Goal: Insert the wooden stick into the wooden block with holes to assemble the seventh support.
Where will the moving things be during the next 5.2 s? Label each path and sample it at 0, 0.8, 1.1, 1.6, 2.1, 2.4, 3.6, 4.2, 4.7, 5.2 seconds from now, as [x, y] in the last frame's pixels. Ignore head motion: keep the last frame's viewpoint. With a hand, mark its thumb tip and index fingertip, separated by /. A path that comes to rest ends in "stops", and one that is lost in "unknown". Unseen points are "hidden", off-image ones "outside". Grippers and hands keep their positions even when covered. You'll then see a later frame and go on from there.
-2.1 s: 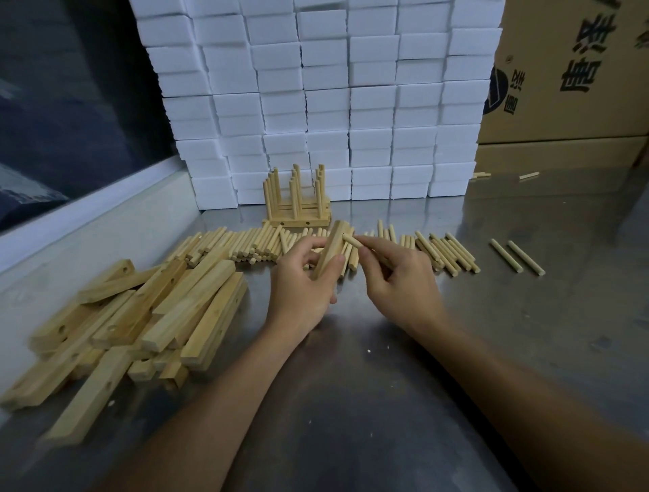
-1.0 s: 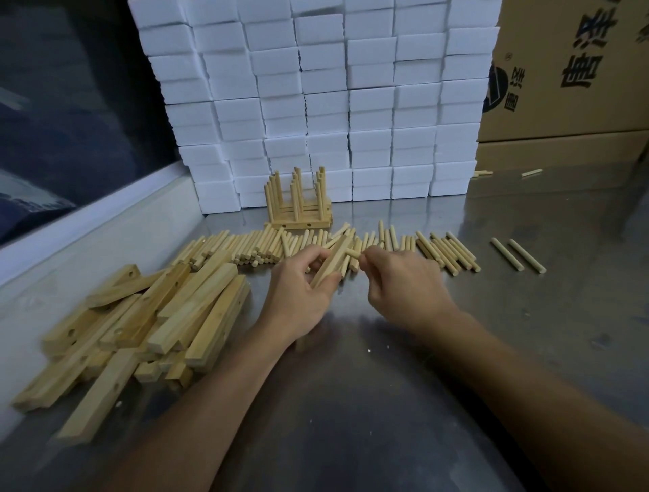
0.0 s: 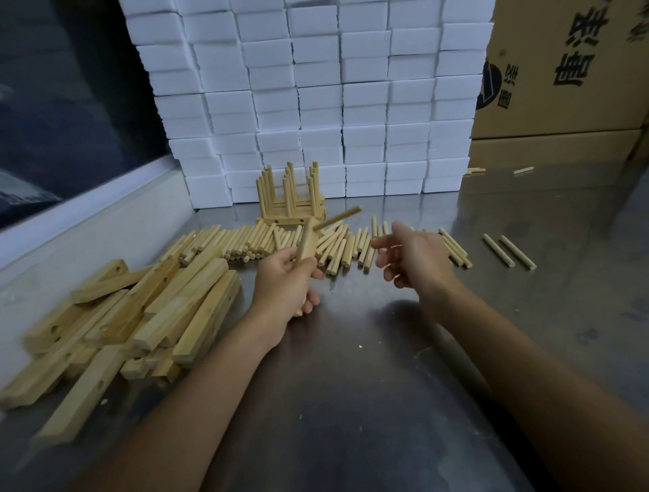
wooden block with three holes: [304, 259] [297, 266] [298, 265] [311, 260] [310, 259] [309, 258] [329, 245] [335, 248] [313, 259] [293, 258]
round wooden stick: [338, 218] [319, 210] [318, 208] [335, 203] [334, 204] [333, 205] [379, 233] [383, 245] [349, 220] [307, 208]
round wooden stick: hidden [377, 267] [375, 267] [379, 258] [359, 252] [357, 248] [345, 261] [344, 266] [345, 250] [314, 227]
left hand: [309, 259]/[307, 247] [304, 259]/[307, 254] [308, 264]/[311, 256] [315, 255]/[318, 253] [314, 258]/[319, 251] [315, 258]/[318, 251] [328, 262]/[349, 239] [331, 267]/[336, 238] [312, 261]/[318, 247] [287, 258]/[300, 251]
right hand: [393, 223]/[372, 248] [367, 268]/[389, 276] [371, 281]/[371, 255] [355, 249]/[361, 259] [360, 247]/[363, 246] [367, 250]/[354, 244] [347, 261]/[348, 279] [351, 262]/[339, 280] [349, 239]/[349, 242] [358, 257]/[363, 241]

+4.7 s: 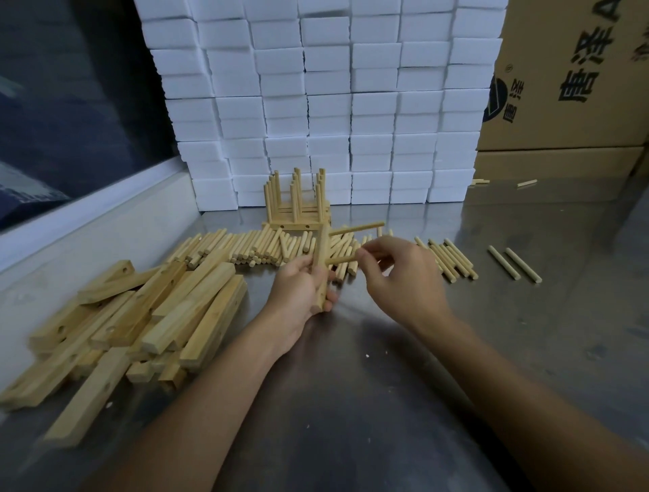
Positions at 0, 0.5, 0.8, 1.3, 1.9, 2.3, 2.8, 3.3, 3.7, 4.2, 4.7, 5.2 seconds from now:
wooden block with three holes: [320, 266] [300, 265] [301, 263] [300, 260] [301, 256] [298, 255] [299, 254] [309, 242] [318, 241] [328, 241] [327, 233] [318, 240]
round wooden stick: [357, 228] [315, 215] [320, 217] [318, 211] [330, 207] [302, 201] [314, 206] [346, 202] [361, 207] [373, 221] [375, 223] [352, 205]
round wooden stick: [353, 259] [321, 234] [325, 237] [317, 229] [321, 223] [303, 215] [317, 220] [338, 230] [348, 242] [358, 254] [356, 256] [355, 236]
round wooden stick: hidden hidden hidden [370, 281] [376, 271] [359, 251] [350, 267] [336, 279] [331, 281] [330, 285] [327, 284] [350, 270]
left hand: [319, 268]/[326, 254] [294, 264]/[307, 258] [297, 263]/[309, 258] [291, 260]/[308, 262] [297, 255]/[308, 257] [294, 251]/[311, 255] [297, 252]/[311, 257] [294, 250]/[319, 256] [302, 247]/[323, 262] [305, 248]/[324, 263] [300, 241]/[316, 265] [324, 247]/[327, 260]
right hand: [358, 247]/[358, 251] [365, 266]/[370, 250] [358, 271]/[368, 280] [377, 290]/[378, 277] [355, 256]/[375, 286] [359, 256]/[355, 256] [348, 265]/[342, 267] [325, 277]/[317, 270] [324, 279]/[318, 279] [323, 287]/[338, 296] [322, 268]/[311, 296] [351, 264]/[343, 267]

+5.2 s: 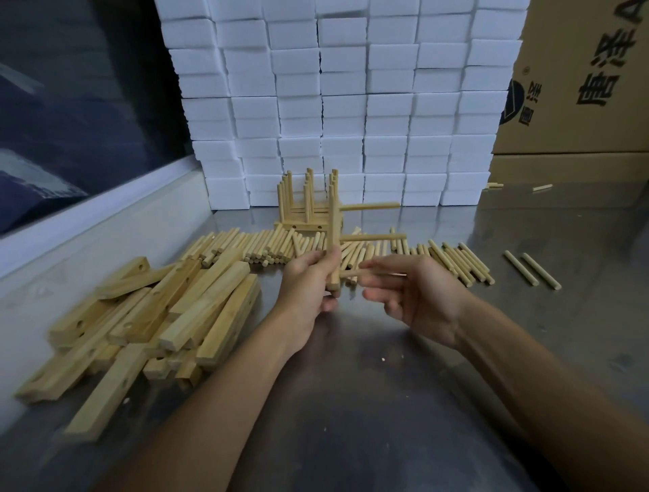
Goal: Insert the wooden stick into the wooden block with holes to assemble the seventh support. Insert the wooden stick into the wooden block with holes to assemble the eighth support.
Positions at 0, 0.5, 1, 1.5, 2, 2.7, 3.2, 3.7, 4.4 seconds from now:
wooden block with three holes: [334, 241] [319, 247] [334, 226] [312, 218] [302, 227] stops
round wooden stick: [369, 206] [323, 204] [309, 190] [286, 195] [276, 204] stops
round wooden stick: [372, 237] [352, 226] [338, 194] [311, 193] [301, 204] stops
round wooden stick: [367, 272] [378, 249] [369, 197] [338, 192] [327, 204] [328, 199] [328, 202] stops
round wooden stick: hidden hidden hidden hidden hidden [342, 256] [363, 271] [410, 316] [485, 365]
left hand: [340, 248]/[342, 262] [351, 260]/[351, 265] [328, 274]/[319, 275] [324, 271]/[318, 275] [322, 272]/[314, 277] [322, 272]/[316, 275] [322, 272]/[316, 274] [321, 273]/[317, 276] [322, 278]/[318, 284]
right hand: [368, 266]/[359, 268] [352, 270]/[353, 280] [360, 224]/[362, 230] [341, 214]/[343, 215] [333, 223]/[336, 222] [324, 219]/[322, 226] [320, 217]/[331, 230] [319, 210]/[328, 233] [429, 259]/[443, 290]

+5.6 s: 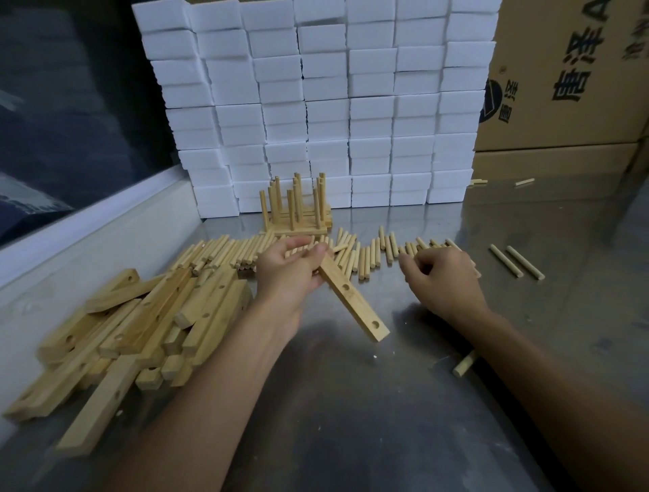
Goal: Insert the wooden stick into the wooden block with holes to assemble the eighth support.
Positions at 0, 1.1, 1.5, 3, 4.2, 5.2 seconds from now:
wooden block with three holes: [347, 289] [326, 289] [328, 291] [329, 275] [336, 266] [321, 266]
round wooden stick: hidden hidden [409, 277] [379, 256] [364, 262] [360, 251]
left hand: [321, 248]/[314, 239] [322, 257]/[334, 265] [326, 258]/[337, 266] [342, 250]/[343, 263] [347, 259]/[344, 261] [331, 261]/[336, 271]
right hand: [401, 252]/[413, 282] [376, 263]/[377, 259] [394, 274]/[402, 279] [371, 249]/[368, 267] [365, 259]/[348, 278] [384, 239]/[372, 269]

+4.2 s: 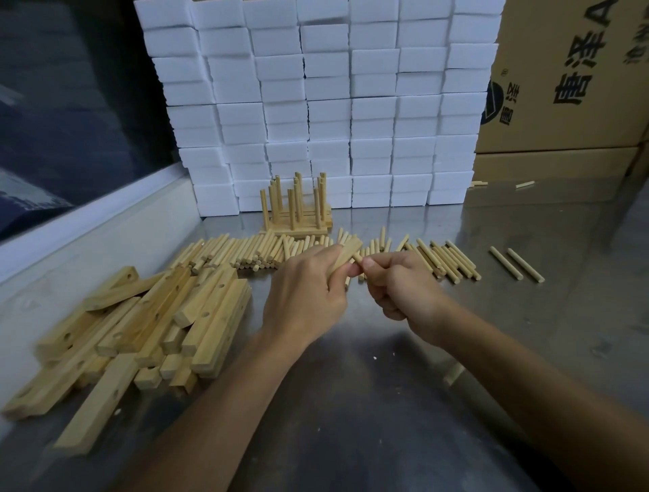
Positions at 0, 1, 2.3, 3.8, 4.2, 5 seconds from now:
wooden block with three holes: [338, 266] [322, 265] [305, 272] [313, 261] [315, 259] [338, 257]
round wooden stick: [365, 263] [361, 252] [312, 214] [327, 204] [333, 205] [372, 214]
round wooden stick: hidden hidden [385, 280] [387, 258] [396, 257] [370, 263]
left hand: [348, 260]/[345, 261] [331, 261]/[337, 271] [304, 253]/[310, 253] [314, 254]/[321, 261] [320, 261]/[328, 262] [338, 266]/[352, 268]
right hand: [366, 260]/[349, 279] [385, 239]/[373, 269] [389, 292]/[381, 265] [377, 254]/[370, 259] [385, 243]/[392, 255] [361, 260]/[362, 258]

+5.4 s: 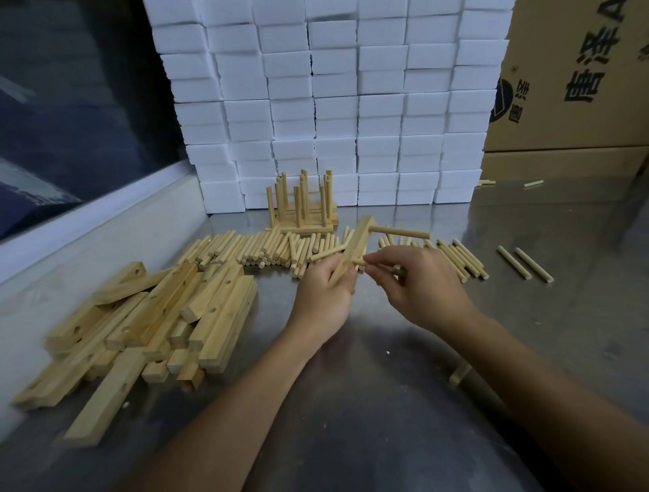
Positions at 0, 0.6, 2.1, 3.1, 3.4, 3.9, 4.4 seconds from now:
wooden block with three holes: [352, 253] [360, 251] [309, 265] [309, 264] [314, 264] [319, 268] [319, 267]
round wooden stick: [400, 232] [410, 238] [314, 211] [312, 209] [310, 207] [317, 208] [318, 209]
round wooden stick: [379, 267] [382, 267] [320, 235] [319, 230] [319, 228] [325, 234] [328, 234]
left hand: [351, 265]/[365, 270] [360, 265]/[370, 254] [305, 267]/[321, 267] [305, 262]/[322, 263] [306, 257]/[325, 265] [312, 265]/[334, 263] [312, 264]/[332, 263]
right hand: [366, 264]/[361, 256] [367, 262]/[368, 262] [338, 288]/[343, 279] [382, 290]/[373, 273] [363, 258]/[373, 278] [372, 252]/[368, 262] [370, 261]/[374, 261]

